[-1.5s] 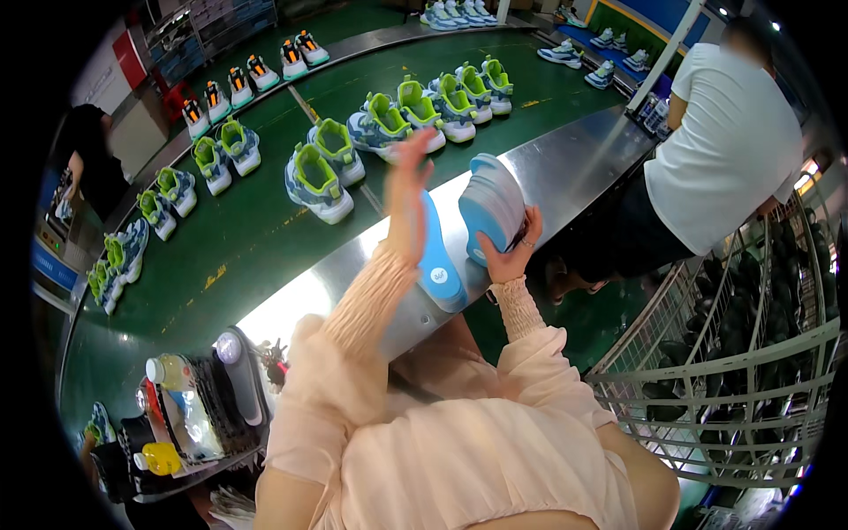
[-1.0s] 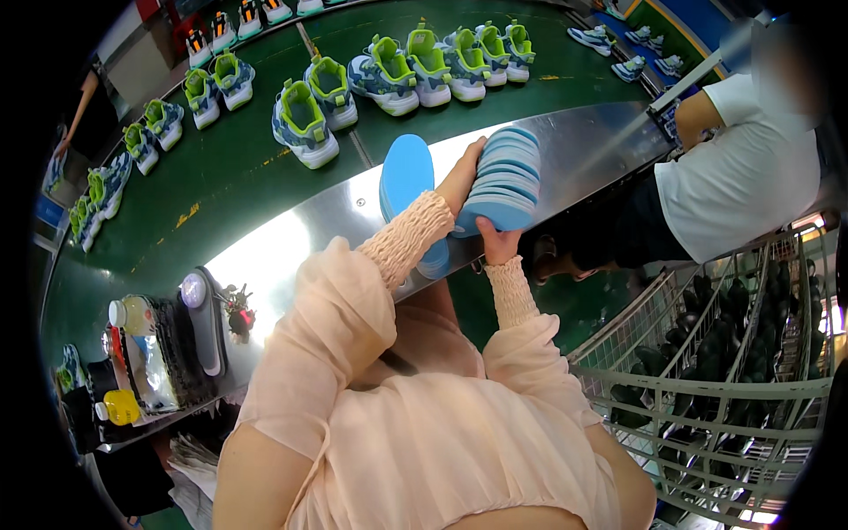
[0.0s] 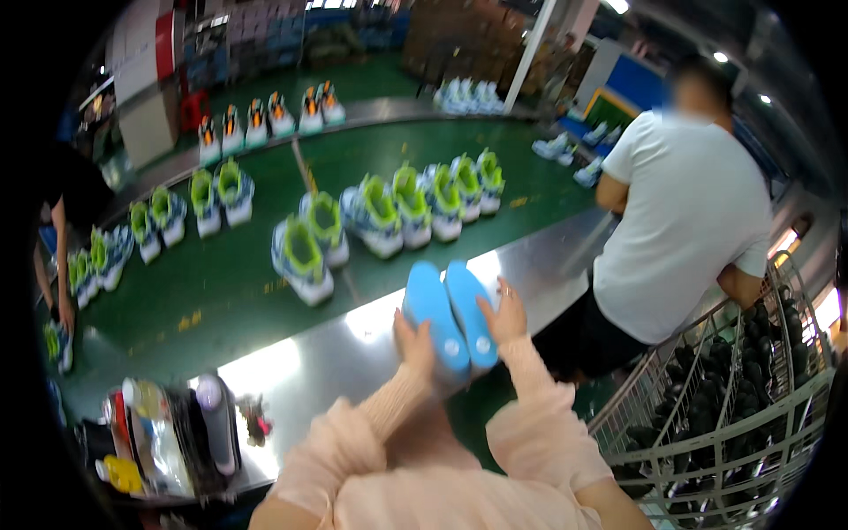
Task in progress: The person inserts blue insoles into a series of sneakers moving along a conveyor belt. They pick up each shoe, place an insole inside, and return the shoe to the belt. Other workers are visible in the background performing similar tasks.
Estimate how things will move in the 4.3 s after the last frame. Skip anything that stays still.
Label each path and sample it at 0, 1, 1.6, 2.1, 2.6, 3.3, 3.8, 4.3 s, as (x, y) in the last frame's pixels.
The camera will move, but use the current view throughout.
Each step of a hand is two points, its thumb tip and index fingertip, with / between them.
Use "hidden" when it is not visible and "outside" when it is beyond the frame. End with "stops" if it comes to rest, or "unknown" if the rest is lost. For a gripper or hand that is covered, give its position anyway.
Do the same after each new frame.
stack of blue insoles: (435, 318) (477, 296) stops
stack of blue insoles: (472, 313) (506, 297) stops
blue insole: (436, 314) (376, 268) hidden hidden hidden hidden hidden hidden
blue insole: (472, 311) (500, 300) (500, 300) (500, 300) (500, 300) (500, 300) (500, 300) (502, 252)
blue and lime sneaker: (302, 258) (309, 276) (302, 261) (310, 275) (310, 277) (300, 271) stops
left hand: (424, 322)/(399, 310) (302, 261)/(278, 239) (298, 259)/(297, 252) (300, 249)/(295, 241) (310, 282)/(307, 282) (303, 262)/(298, 262) (282, 239)/(289, 245) (304, 247)/(303, 251)
right hand: (481, 299)/(502, 279) (418, 300)/(426, 288) (298, 276)/(303, 269) (316, 277)/(317, 275) (491, 285)/(497, 267) (489, 289)/(502, 266) (496, 299)/(515, 267) (499, 256)/(501, 253)

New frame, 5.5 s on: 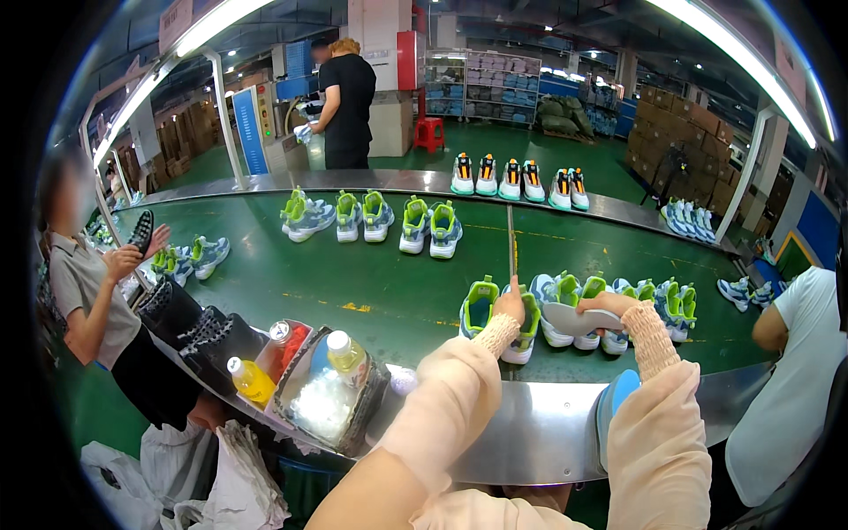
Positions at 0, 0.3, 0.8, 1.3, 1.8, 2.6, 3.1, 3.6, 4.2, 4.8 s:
blue insole: (580, 319) (535, 325) hidden hidden hidden hidden hidden hidden hidden hidden
blue and lime sneaker: (478, 311) (478, 311) (478, 311) (478, 311) (478, 311) (478, 311) (478, 311) (478, 311) (478, 311) (466, 256)
blue and lime sneaker: (521, 326) (514, 345) (513, 334) (515, 347) (509, 340) (500, 330) (501, 330) (518, 332) (518, 332) (506, 265)
left hand: (520, 303)/(512, 278) (515, 316)/(509, 306) (509, 318)/(509, 307) (525, 312)/(526, 296) (512, 336)/(508, 334) (495, 296)/(499, 308) (499, 302)/(503, 308) (518, 315)/(511, 320) (411, 372)/(406, 372) (479, 254)/(469, 252)
right hand: (578, 310)/(587, 326) (529, 315)/(543, 328) (505, 333)/(510, 329) (520, 350)/(523, 345) (547, 443)/(543, 437) (555, 447)/(551, 441) unknown

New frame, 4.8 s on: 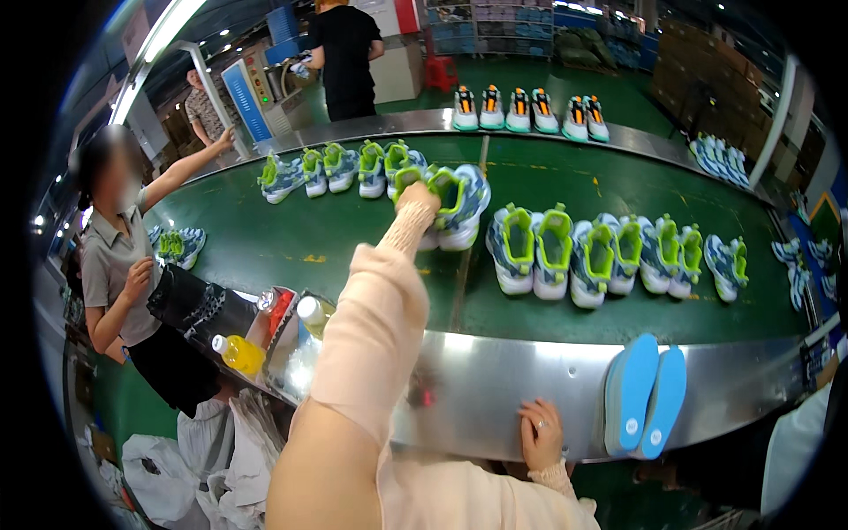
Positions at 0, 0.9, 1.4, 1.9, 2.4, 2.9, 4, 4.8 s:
blue insole: (637, 391) (637, 391) (637, 391) (637, 391) (637, 391) (637, 391) (672, 365) (679, 377)
blue and lime sneaker: (413, 201) (483, 163) stops
blue and lime sneaker: (460, 207) (514, 168) stops
blue and lime sneaker: (511, 248) (511, 248) (511, 248) (524, 246) (584, 248) (595, 259) (599, 278) (599, 291)
left hand: (431, 197)/(423, 195) (493, 123)/(484, 124) (557, 272)/(537, 257) (555, 248)/(547, 242) (619, 255)/(613, 252) (630, 265)/(626, 262) (598, 241)/(585, 248) (602, 261)/(590, 266)
right hand: (527, 421)/(524, 416) (538, 428)/(539, 422) (543, 424)/(541, 420) (545, 424)/(544, 421) (544, 426)/(542, 423) (544, 426)/(542, 421) (670, 401)/(686, 379) (678, 406)/(694, 390)

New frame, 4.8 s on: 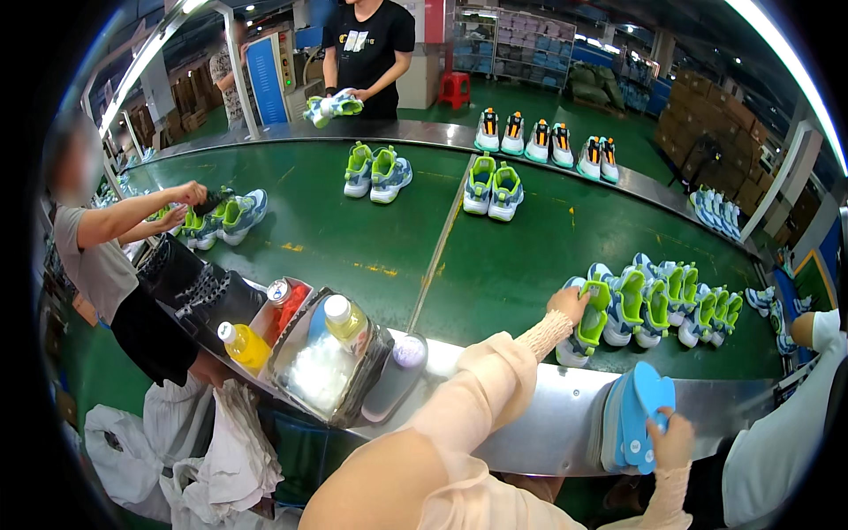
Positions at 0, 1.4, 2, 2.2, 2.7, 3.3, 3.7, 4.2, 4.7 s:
blue insole: (651, 401) hidden hidden hidden hidden (570, 292) stops
blue insole: hidden (655, 418) (655, 418) (655, 418) (655, 418) (698, 369) (622, 290) hidden hidden
blue and lime sneaker: (583, 319) (560, 311) (558, 317) (548, 302) (557, 299) (567, 286) stops
blue and lime sneaker: (621, 305) (621, 305) (621, 305) (621, 305) (621, 305) (621, 305) (621, 305) (595, 301) (599, 297)
left hand: (588, 293)/(577, 297) (568, 321)/(562, 323) (558, 313)/(551, 312) (548, 297)/(541, 293) (565, 262)/(565, 272) (360, 352)/(350, 366) (420, 346)/(415, 345) (601, 288)/(603, 277) (600, 313)/(599, 308)
right hand: (650, 426)/(664, 413) (672, 357)/(671, 353) (651, 406)/(675, 387) (650, 403)/(671, 387) (660, 415)/(687, 396) (700, 383)/(707, 367) (621, 288)/(626, 292) (589, 297)/(591, 296) (660, 350)/(655, 344)

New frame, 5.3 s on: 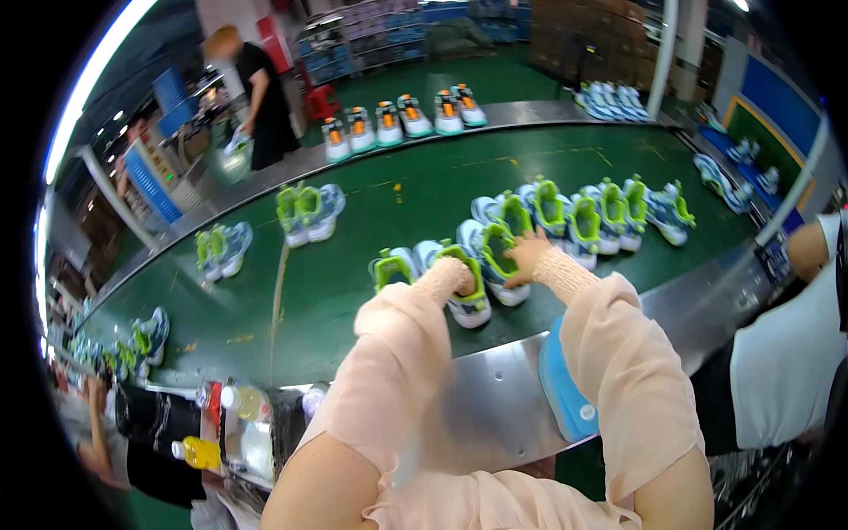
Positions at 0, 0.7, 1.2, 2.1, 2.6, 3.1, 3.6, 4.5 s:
blue insole: (395, 293) (395, 293) (388, 288) (377, 281) (412, 143) hidden hidden hidden
blue and lime sneaker: (394, 272) (394, 272) (394, 272) (380, 288) (411, 152) (427, 158) stops
blue and lime sneaker: (457, 284) (446, 274) (441, 269) (424, 262) (439, 126) (455, 145) stops
blue and lime sneaker: (498, 261) (494, 270) (489, 273) (478, 262) (478, 262) (478, 262) (481, 254) (539, 234)
left hand: (470, 283)/(455, 282) (437, 233)/(441, 246) (435, 232)/(438, 242) (238, 461)/(226, 460) (342, 440)/(347, 437) (375, 387)/(378, 379) (519, 279)/(512, 233) (459, 125)/(454, 116)
right hand: (511, 286)/(511, 256) (514, 276)/(515, 255) (514, 326)/(513, 296) (384, 322)/(404, 293) (425, 174)/(431, 155) (453, 119)/(450, 107) (547, 249)/(548, 222) (650, 203)/(645, 195)

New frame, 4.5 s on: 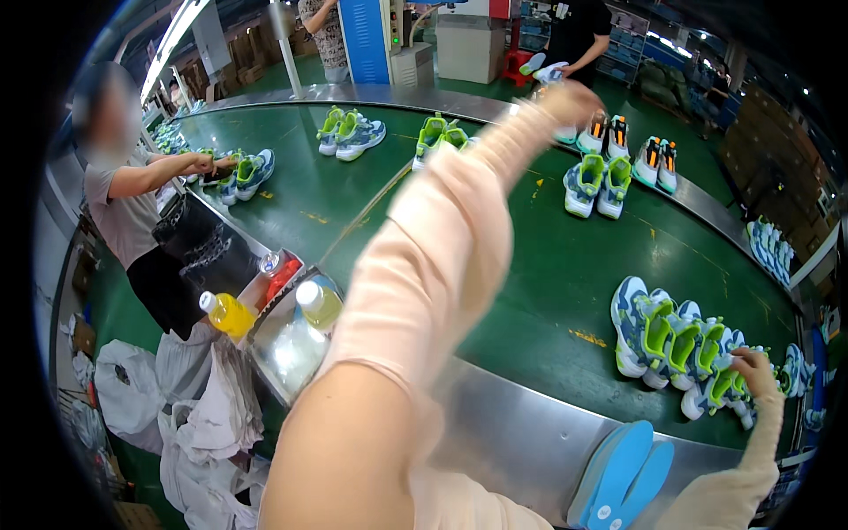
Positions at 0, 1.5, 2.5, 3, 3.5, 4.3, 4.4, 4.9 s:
blue insole: (620, 474) (673, 452) hidden hidden hidden hidden hidden hidden
blue insole: (648, 482) (648, 482) (648, 482) (648, 482) (648, 482) (648, 482) outside (688, 348)
blue and lime sneaker: (640, 329) (634, 337) (631, 371) (606, 344) (614, 353) (603, 345) (597, 344) (623, 368)
left hand: (640, 183)/(638, 169) (639, 295)/(625, 299) (634, 331)/(638, 308) (594, 338)/(589, 329) (617, 361)/(612, 346) (629, 308)/(622, 316) (622, 335)/(612, 335) (329, 392)/(322, 396)
right hand: (734, 363)/(734, 352) (651, 489)/(670, 474) (629, 354)/(629, 349) (654, 467)/(676, 458) (665, 474)/(688, 464) (652, 488)/(687, 474) (665, 487)/(695, 471) (665, 338)/(667, 335)

